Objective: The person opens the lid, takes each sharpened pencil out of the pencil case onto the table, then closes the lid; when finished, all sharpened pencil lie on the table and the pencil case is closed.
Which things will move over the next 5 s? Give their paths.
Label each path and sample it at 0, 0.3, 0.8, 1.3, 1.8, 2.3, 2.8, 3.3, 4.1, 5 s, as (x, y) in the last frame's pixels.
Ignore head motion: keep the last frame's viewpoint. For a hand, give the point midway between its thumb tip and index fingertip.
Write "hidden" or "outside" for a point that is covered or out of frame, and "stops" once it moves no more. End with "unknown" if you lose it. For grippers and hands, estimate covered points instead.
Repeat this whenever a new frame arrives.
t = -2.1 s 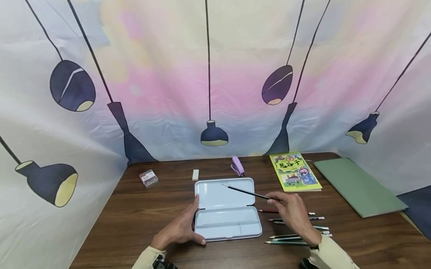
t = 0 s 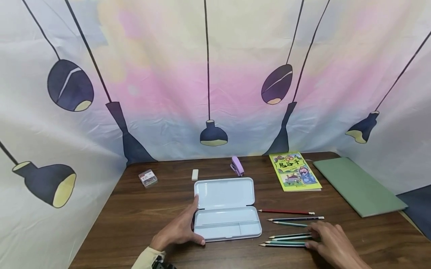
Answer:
teal pencil: (226, 223) (226, 223) (226, 223) (226, 223) (229, 219) (235, 195) (262, 187) (288, 200) (297, 251) (295, 250)
right hand: (299, 240) (265, 217) (238, 219) (241, 223) (242, 218) (252, 199) (275, 194) (300, 207) (314, 254) (251, 184)

